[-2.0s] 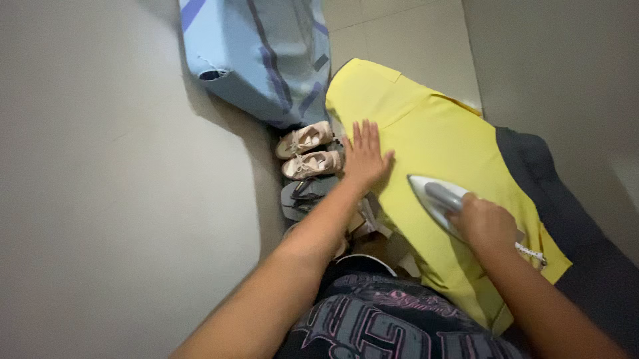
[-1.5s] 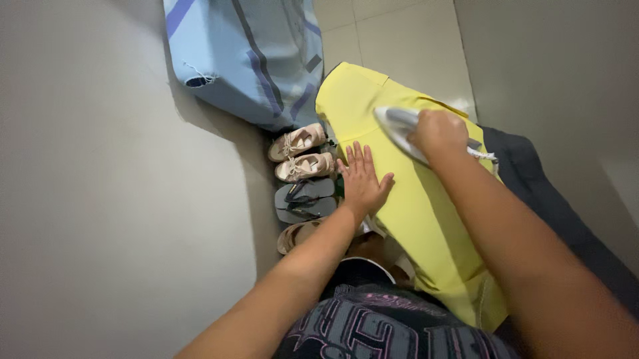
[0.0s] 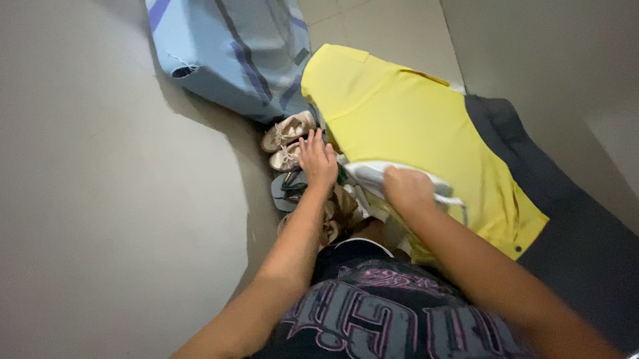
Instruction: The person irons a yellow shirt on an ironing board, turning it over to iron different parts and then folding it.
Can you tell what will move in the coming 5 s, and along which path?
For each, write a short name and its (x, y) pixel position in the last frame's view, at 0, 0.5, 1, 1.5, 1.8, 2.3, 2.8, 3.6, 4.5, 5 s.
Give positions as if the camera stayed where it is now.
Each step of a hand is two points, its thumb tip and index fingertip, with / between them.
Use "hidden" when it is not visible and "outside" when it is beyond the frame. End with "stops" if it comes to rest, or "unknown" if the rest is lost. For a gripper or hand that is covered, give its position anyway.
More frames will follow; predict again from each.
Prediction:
white and grey clothes iron: (395, 183) (442, 202) (465, 210) (457, 166) (469, 179) (470, 196) (468, 177) (454, 142) (445, 127) (444, 144)
left hand: (329, 145)/(317, 129) (372, 159)/(349, 140) (398, 180)/(371, 147) (400, 183)/(370, 148) (400, 179)/(372, 147) (398, 175)/(374, 144) (398, 173)/(374, 143) (388, 170)/(361, 144) (391, 176)/(361, 142) (385, 182)/(361, 142)
right hand: (387, 186)/(393, 185) (431, 206)/(444, 203) (453, 215)/(466, 207) (439, 152)/(462, 147) (465, 164)/(488, 150) (470, 184)/(489, 169) (466, 162)/(483, 151) (449, 126)/(468, 124) (439, 110)/(460, 104) (436, 128)/(457, 127)

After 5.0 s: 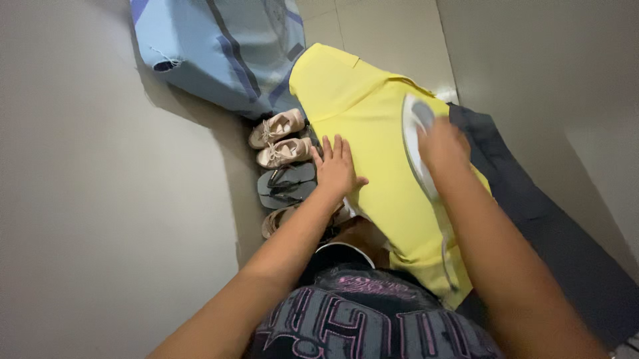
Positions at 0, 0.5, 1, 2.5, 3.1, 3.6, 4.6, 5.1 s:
white and grey clothes iron: (425, 146) (423, 172) (405, 133) (389, 102) (423, 217) (361, 121) (472, 174) (449, 198)
left hand: (365, 182)/(342, 140) (368, 180)/(344, 136) (366, 184)/(343, 136) (334, 159)/(312, 135) (331, 155)/(307, 135) (323, 157)/(303, 138) (391, 177)/(367, 146) (374, 165)/(349, 138)
right hand: (418, 129)/(438, 130) (415, 162)/(436, 162) (397, 118)/(420, 113) (378, 103)/(392, 88) (416, 221)/(417, 215) (357, 120)/(357, 115) (459, 169)/(483, 164) (441, 200)/(449, 187)

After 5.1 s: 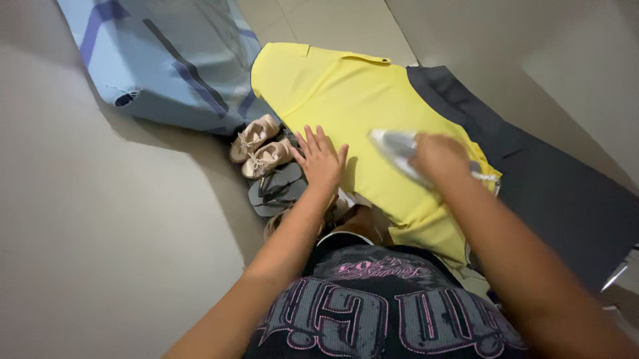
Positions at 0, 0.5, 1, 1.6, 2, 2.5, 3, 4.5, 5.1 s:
white and grey clothes iron: (421, 159) (405, 136) (378, 164) (375, 94) (355, 150) (363, 95) (322, 146) (404, 167) outside
left hand: (346, 147)/(316, 128) (337, 144)/(307, 127) (331, 140)/(303, 126) (321, 160)/(314, 134) (309, 148)/(297, 125) (303, 151)/(287, 129) (299, 152)/(281, 130) (316, 133)/(300, 115) (419, 134)/(419, 103)
right hand: (414, 162)/(419, 148) (401, 134)/(408, 128) (387, 169)/(382, 164) (383, 99)/(390, 83) (377, 158)/(375, 153) (382, 104)/(394, 89) (360, 158)/(360, 154) (397, 156)/(411, 144) (543, 190)/(577, 182)

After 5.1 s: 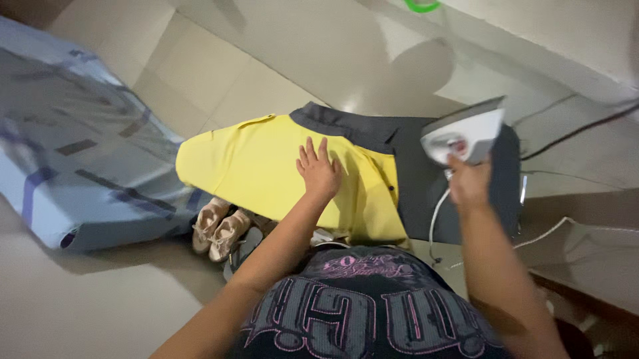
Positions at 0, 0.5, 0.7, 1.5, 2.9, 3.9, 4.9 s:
white and grey clothes iron: (462, 135) (441, 156) stops
yellow shirt with grey collar: (298, 168) (298, 168) (298, 168) (274, 174) (151, 165) (187, 142) (297, 159)
left hand: (335, 161)/(322, 139) (335, 163)/(322, 144) (317, 180)/(302, 163) (242, 189)/(239, 194) (182, 126)/(158, 114) (149, 122)/(142, 115) (253, 212)/(249, 209)
right hand: (449, 158)/(469, 140) (415, 186)/(420, 180) (370, 168)/(378, 160) (302, 178)/(295, 168) (165, 117)/(149, 112) (256, 157)/(253, 139) (374, 193)/(377, 190)

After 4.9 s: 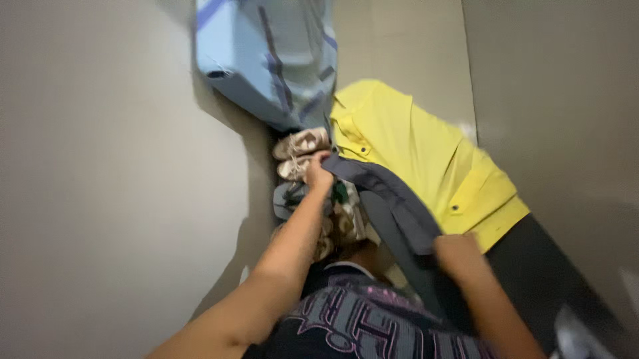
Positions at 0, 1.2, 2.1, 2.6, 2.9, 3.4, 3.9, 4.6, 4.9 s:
white and grey clothes iron: (581, 337) (581, 337) (581, 337) (565, 297) (620, 260) (380, 174) (378, 175) (427, 172) (376, 155)
yellow shirt with grey collar: (419, 170) (445, 204) (438, 209) (440, 185) (440, 185) (440, 185) (444, 189) stops
left hand: (330, 161)/(330, 155) (370, 247)/(378, 240) (388, 266)/(388, 243) (468, 232)/(468, 213) (453, 210)/(451, 193) (334, 145)/(329, 145) (357, 164)/(359, 164) (372, 192)/(361, 189) (376, 199)/(372, 193)
right hand: (438, 253)/(442, 252) (495, 252)/(505, 248) (492, 253)/(493, 247) (548, 300)/(578, 327) (612, 278)/outside (369, 168)/(374, 141) (372, 172)/(387, 159) (415, 175)/(441, 169) (363, 167)/(376, 152)

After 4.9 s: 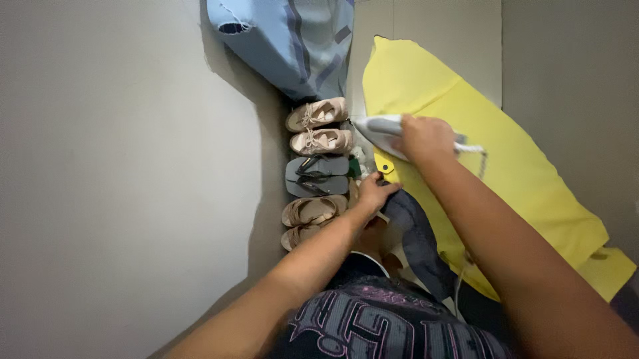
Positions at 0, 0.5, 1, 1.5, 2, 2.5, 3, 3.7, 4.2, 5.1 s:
white and grey clothes iron: (409, 137) (411, 131) (414, 141) (414, 144) (447, 130) (429, 148) (447, 183) (465, 196) (450, 184) (436, 171)
left hand: (401, 183)/(396, 177) (404, 181)/(394, 175) (407, 182)/(386, 172) (403, 181)/(352, 155) (403, 184)/(352, 157) (398, 183)/(354, 154) (410, 202)/(372, 151) (407, 204)/(374, 153) (408, 204)/(376, 151) (404, 206)/(376, 148)
right hand: (394, 148)/(410, 133) (401, 140)/(414, 125) (404, 153)/(412, 139) (405, 153)/(413, 141) (434, 131)/(451, 123) (424, 143)/(436, 142) (437, 190)/(453, 178) (450, 201)/(464, 189) (437, 191)/(448, 179) (422, 172)/(437, 163)

